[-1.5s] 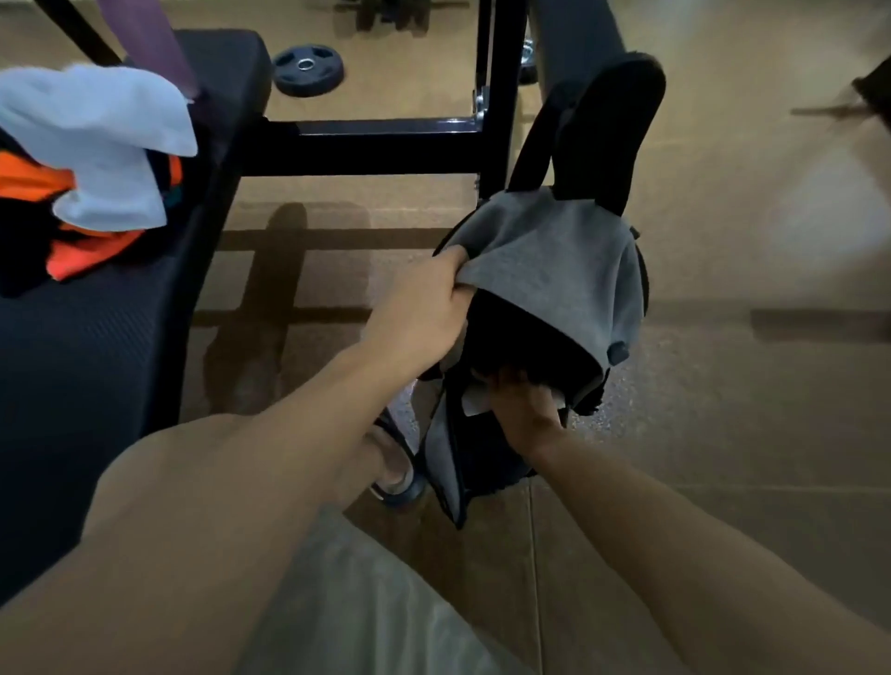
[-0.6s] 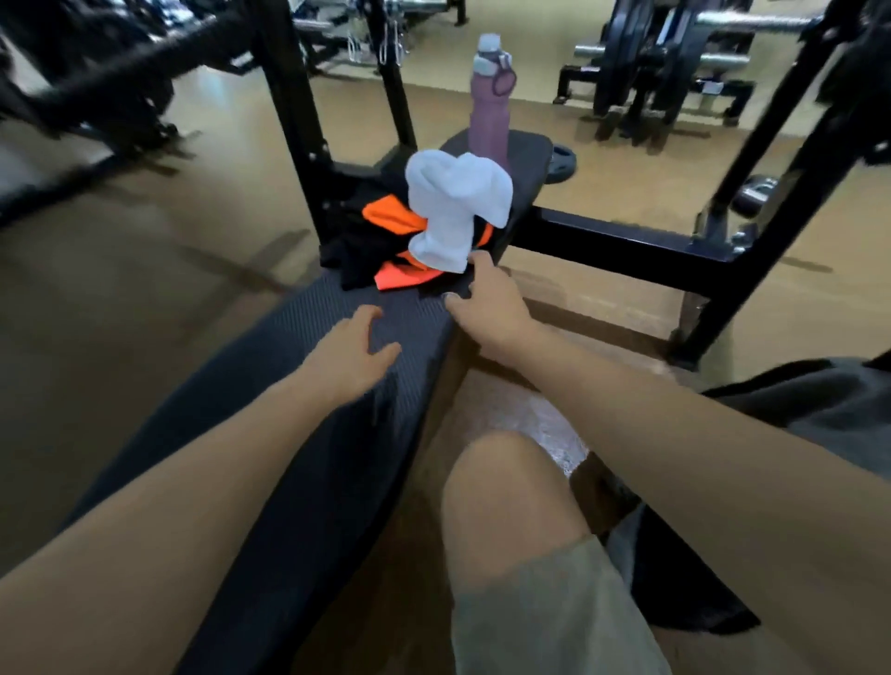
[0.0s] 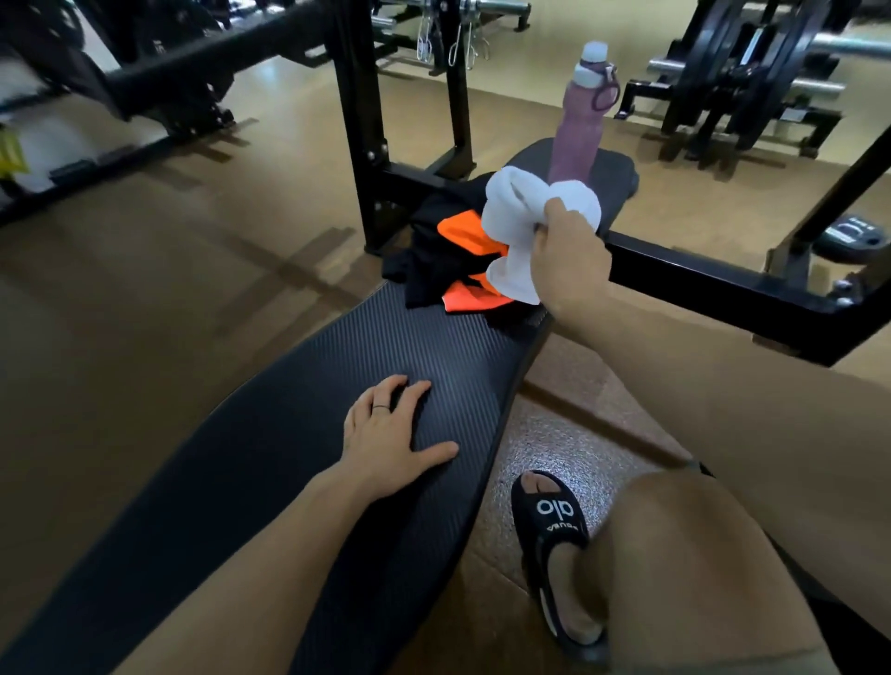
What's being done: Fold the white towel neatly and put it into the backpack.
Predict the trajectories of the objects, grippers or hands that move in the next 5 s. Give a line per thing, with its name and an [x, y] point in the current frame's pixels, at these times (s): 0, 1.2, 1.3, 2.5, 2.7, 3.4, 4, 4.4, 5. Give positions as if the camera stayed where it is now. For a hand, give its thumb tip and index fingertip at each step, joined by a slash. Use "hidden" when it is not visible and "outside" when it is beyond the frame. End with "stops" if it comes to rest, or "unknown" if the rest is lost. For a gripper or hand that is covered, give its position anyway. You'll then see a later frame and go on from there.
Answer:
white towel: [529, 225] [329, 563] [318, 547] [233, 480] [259, 494] outside outside [279, 642] [262, 560]
left hand: [454, 441]/[425, 379] [238, 576]/[199, 597] [205, 531]/[155, 573] outside [88, 528]/[60, 581] [266, 593]/[199, 628] [122, 655]/outside outside outside
right hand: [545, 229]/[552, 218] [341, 436]/[372, 447] [341, 437]/[370, 448] [457, 325]/[480, 383] [400, 461]/[413, 480] [259, 570]/[244, 591] [374, 572]/[399, 570] [359, 441]/[402, 435] [421, 364]/[465, 363]

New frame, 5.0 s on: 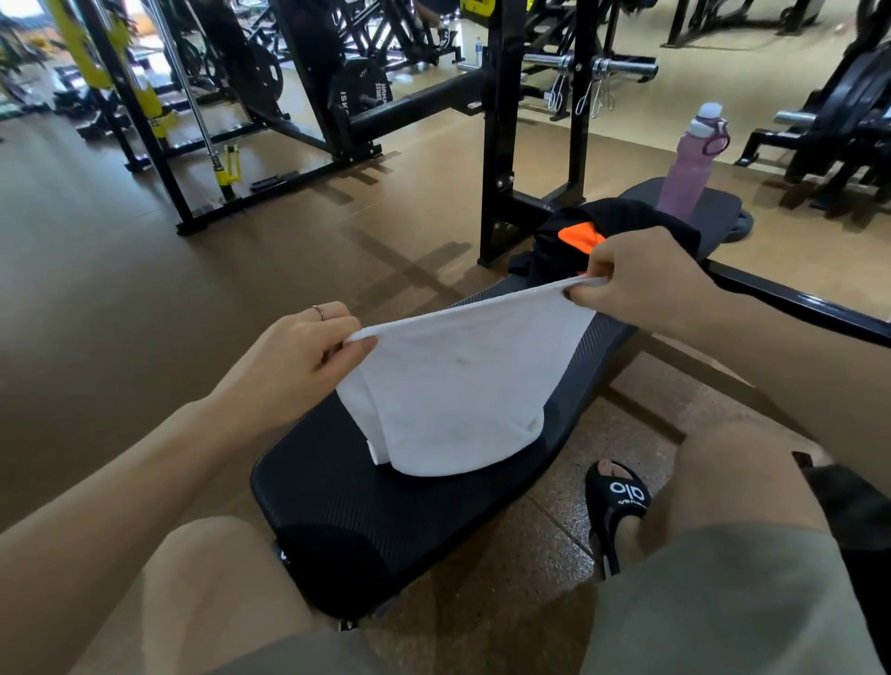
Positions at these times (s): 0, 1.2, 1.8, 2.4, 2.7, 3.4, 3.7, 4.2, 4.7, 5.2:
white towel: [459, 381] [454, 358] [401, 399] [408, 406] [421, 398] [481, 373] [500, 371] [502, 350] [493, 347] [461, 379]
left hand: [367, 335]/[332, 363] [347, 295]/[346, 305] [379, 300]/[407, 305] [381, 307]/[403, 310] [356, 309]/[383, 310] [346, 318]/[368, 313] [369, 336]/[380, 334] [368, 341]/[355, 349] [362, 315]/[347, 323] [432, 296]/[421, 274]
right hand: [565, 286]/[590, 291] [575, 270]/[594, 276] [451, 373]/[450, 353] [459, 400]/[462, 409] [516, 368]/[532, 394] [549, 289]/[572, 309] [551, 277]/[577, 293] [545, 261]/[571, 275] [551, 256]/[575, 268] [500, 329]/[481, 284]

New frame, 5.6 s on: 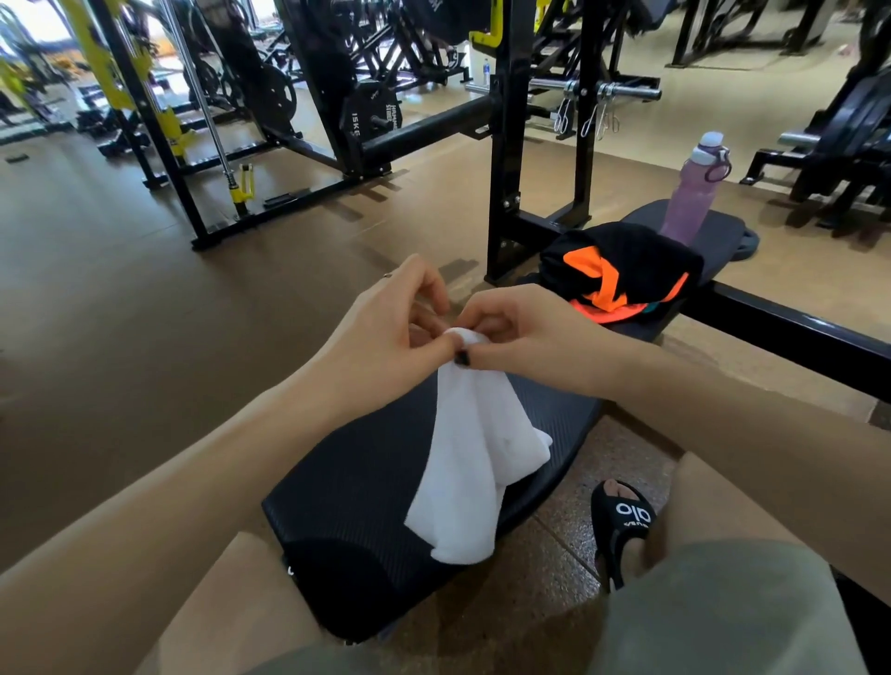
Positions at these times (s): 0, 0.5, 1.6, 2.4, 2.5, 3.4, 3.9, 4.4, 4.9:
white towel: [473, 445] [472, 389] [502, 351] [456, 333] [456, 335] [403, 284] [458, 415] [464, 425] [466, 417]
left hand: [466, 334]/[444, 309] [441, 348]/[429, 338] [430, 379]/[420, 389] [327, 298]/[317, 295] [325, 302]/[318, 300] [275, 256]/[274, 257] [435, 520]/[424, 521] [433, 542]/[426, 537] [357, 419]/[336, 404]
right hand: [455, 352]/[456, 346] [459, 276]/[460, 278] [499, 214]/[497, 216] [598, 226]/[598, 228] [602, 225]/[602, 229] [531, 200]/[525, 199] [589, 417]/[573, 416] [614, 443]/[597, 435] [425, 554]/[424, 534]

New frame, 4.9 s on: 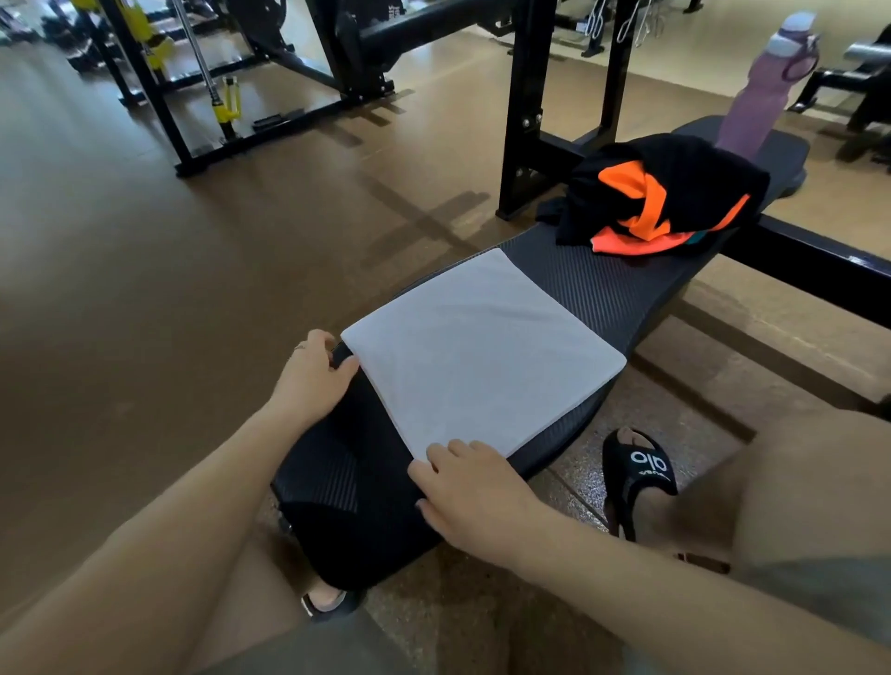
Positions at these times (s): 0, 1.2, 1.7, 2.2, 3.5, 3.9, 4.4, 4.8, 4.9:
white towel: [480, 356] [481, 359] [510, 341] [526, 331] [524, 335] [523, 339] [518, 329] stops
left hand: [355, 356]/[331, 339] [331, 328]/[358, 329] [449, 259]/[446, 274] [454, 254]/[445, 269] [461, 250]/[452, 265] [458, 257]/[448, 272] [520, 330]/[506, 296] [600, 427]/[572, 375] [587, 442]/[568, 394]
right hand: [432, 506]/[431, 484] [500, 458]/[486, 453] [613, 359]/[619, 364] [622, 309]/[623, 321] [618, 322]/[624, 334] [616, 323]/[624, 333] [567, 347]/[557, 309] [588, 337]/[578, 317] [586, 347]/[584, 331]

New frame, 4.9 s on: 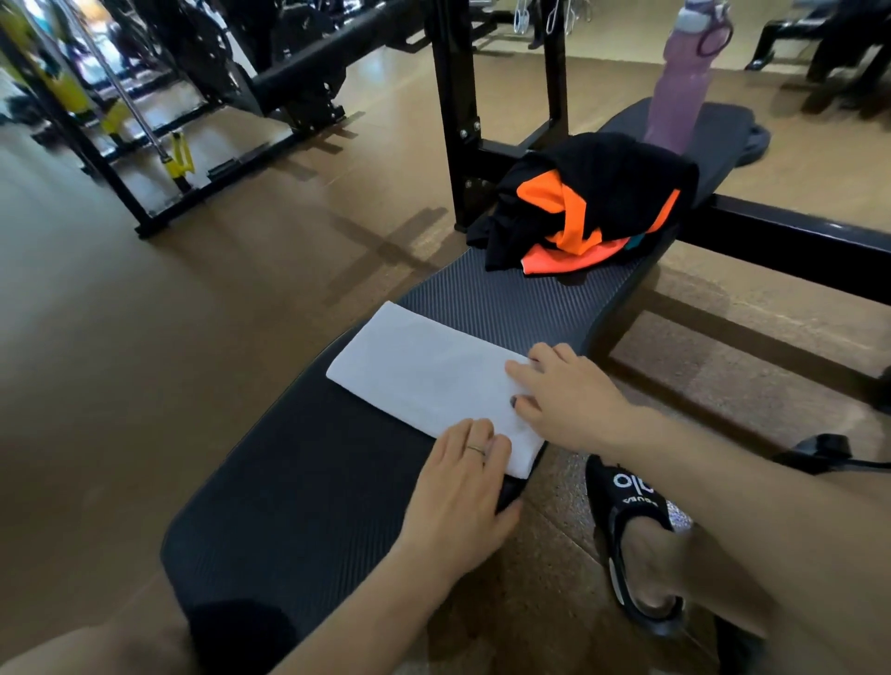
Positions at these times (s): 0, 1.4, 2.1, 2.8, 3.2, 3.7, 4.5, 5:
white towel: [436, 383] [429, 390] [425, 389] [415, 379] [414, 375] [409, 375] [401, 363] [407, 377]
left hand: [524, 506]/[499, 452] [411, 424]/[408, 453] [403, 428]/[399, 430] [397, 433]/[394, 423] [378, 392]/[374, 396] [381, 403]/[374, 387] [373, 361]/[360, 387] [381, 362]/[380, 358]
right hand: [514, 394]/[515, 372] [482, 381]/[521, 396] [488, 386]/[488, 386] [479, 384]/[477, 383] [455, 352]/[460, 345] [461, 357]/[446, 344] [432, 346]/[427, 330] [438, 372]/[441, 366]

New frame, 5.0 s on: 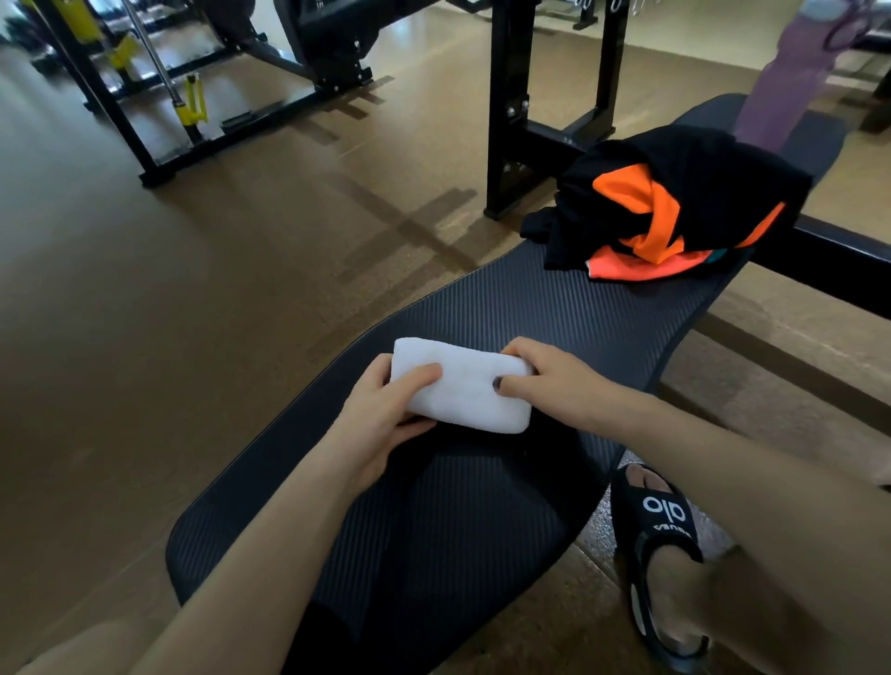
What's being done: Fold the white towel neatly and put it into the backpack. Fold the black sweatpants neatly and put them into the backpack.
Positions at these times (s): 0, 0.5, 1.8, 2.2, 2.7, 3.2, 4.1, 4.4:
white towel: [462, 385] [706, 411] hidden hidden hidden hidden hidden hidden
black sweatpants with orange trim: [674, 198] [674, 198] [674, 198] [674, 198] [661, 196] [539, 347] [415, 489] [414, 491]
left hand: [437, 367]/[431, 360] [702, 382]/[684, 325] outside [749, 372]/[736, 348] [581, 401]/[556, 348] [447, 367]/[461, 375] [336, 471]/[324, 463] [234, 506]/[200, 441]
right hand: [498, 384]/[500, 376] [744, 483]/[687, 418] outside [795, 430]/[782, 397] [646, 226]/[670, 217] [417, 485]/[417, 499] [529, 414]/[533, 420] [512, 446]/[530, 416]

